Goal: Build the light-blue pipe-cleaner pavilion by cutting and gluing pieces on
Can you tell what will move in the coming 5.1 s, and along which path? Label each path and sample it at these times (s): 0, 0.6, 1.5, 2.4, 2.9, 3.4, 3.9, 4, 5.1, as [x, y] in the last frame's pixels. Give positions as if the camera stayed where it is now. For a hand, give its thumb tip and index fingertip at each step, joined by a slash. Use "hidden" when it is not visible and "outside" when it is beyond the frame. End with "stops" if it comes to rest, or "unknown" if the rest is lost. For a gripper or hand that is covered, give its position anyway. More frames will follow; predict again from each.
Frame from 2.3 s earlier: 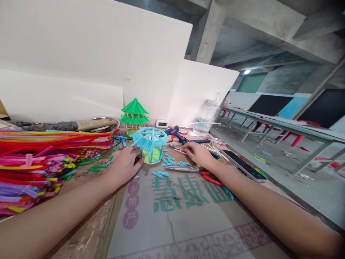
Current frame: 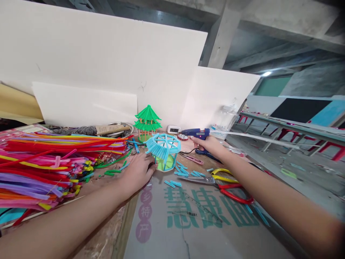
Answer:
dark blue hot glue gun: [197, 134] [213, 152] [205, 156] [204, 156] stops
right hand: [191, 137]/[194, 146] [200, 157]/[200, 164] [193, 160]/[205, 172] [192, 161]/[186, 151] [191, 162]/[185, 153] [191, 164]/[187, 159] [192, 164]/[197, 176] [192, 164]/[197, 175] [192, 163]/[193, 171]

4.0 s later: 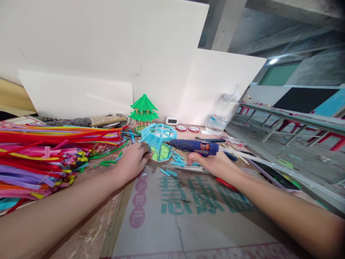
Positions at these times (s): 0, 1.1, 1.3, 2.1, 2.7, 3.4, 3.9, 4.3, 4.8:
right hand: [187, 153]/[193, 164] [187, 152]/[188, 161] [187, 151]/[187, 159] [187, 151]/[181, 141] [187, 150]/[180, 141] [187, 148]/[181, 137] [186, 150]/[181, 141] [186, 151]/[181, 142] [183, 156]/[192, 158]

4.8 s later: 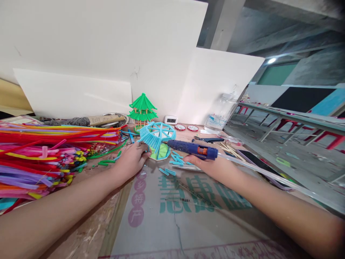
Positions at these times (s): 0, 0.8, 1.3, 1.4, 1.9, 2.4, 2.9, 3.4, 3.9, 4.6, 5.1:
dark blue hot glue gun: [196, 150] [199, 143] [199, 144] [199, 144] [198, 144] [197, 145] [196, 147] [197, 145] [197, 144] [195, 147] [199, 126]
right hand: [181, 155]/[191, 157] [188, 148]/[186, 155] [186, 148]/[178, 137] [185, 149]/[177, 136] [185, 148]/[178, 136] [185, 150]/[177, 140] [184, 153]/[178, 142] [185, 151]/[179, 141] [185, 149]/[179, 138] [185, 154]/[184, 154] [191, 132]/[191, 137]

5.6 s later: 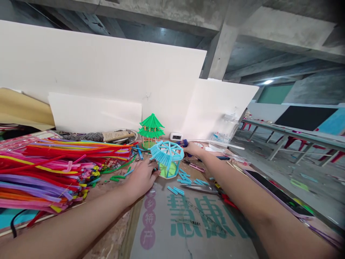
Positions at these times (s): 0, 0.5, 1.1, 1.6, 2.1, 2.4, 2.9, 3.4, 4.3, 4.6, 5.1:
dark blue hot glue gun: [183, 143] [186, 147] [192, 148] stops
short light-blue pipe-cleaner piece: hidden hidden hidden hidden hidden hidden hidden hidden [185, 174] [180, 165] [180, 157]
right hand: [177, 148]/[181, 150] [191, 156]/[191, 153] [188, 181]/[187, 180] [194, 175]/[191, 177] [196, 181]/[184, 180] [197, 176]/[195, 180] [189, 171]/[191, 174] [193, 177]/[191, 181] [193, 174]/[189, 177] [183, 171]/[186, 177] [183, 158]/[184, 166]

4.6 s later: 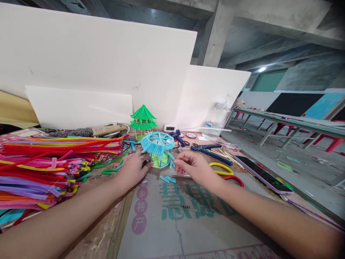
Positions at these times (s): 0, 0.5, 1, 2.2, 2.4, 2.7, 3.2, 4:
short light-blue pipe-cleaner piece: [170, 155] [169, 147] [165, 150] stops
right hand: [173, 160]/[176, 165] [172, 148]/[174, 156] [166, 151]/[168, 158] [169, 152]/[169, 147] [165, 156]/[165, 141] [165, 158]/[165, 145] [165, 157]/[166, 140] [164, 158]/[165, 145]

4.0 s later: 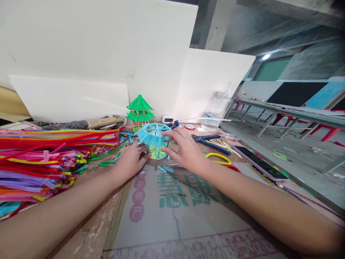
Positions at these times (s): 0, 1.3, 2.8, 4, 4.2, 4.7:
dark blue hot glue gun: [175, 124] [175, 124] [175, 124] [200, 117] [202, 117] [199, 121]
left hand: [150, 154]/[148, 155] [150, 153]/[148, 155] [149, 152]/[148, 154] [157, 158]/[154, 154] [155, 155]/[146, 156] [149, 153]/[150, 151]
right hand: [162, 149]/[162, 136] [169, 145]/[163, 140] [181, 132]/[182, 124] [192, 126]/[193, 128] [192, 126]/[194, 128] [193, 129]/[189, 136]

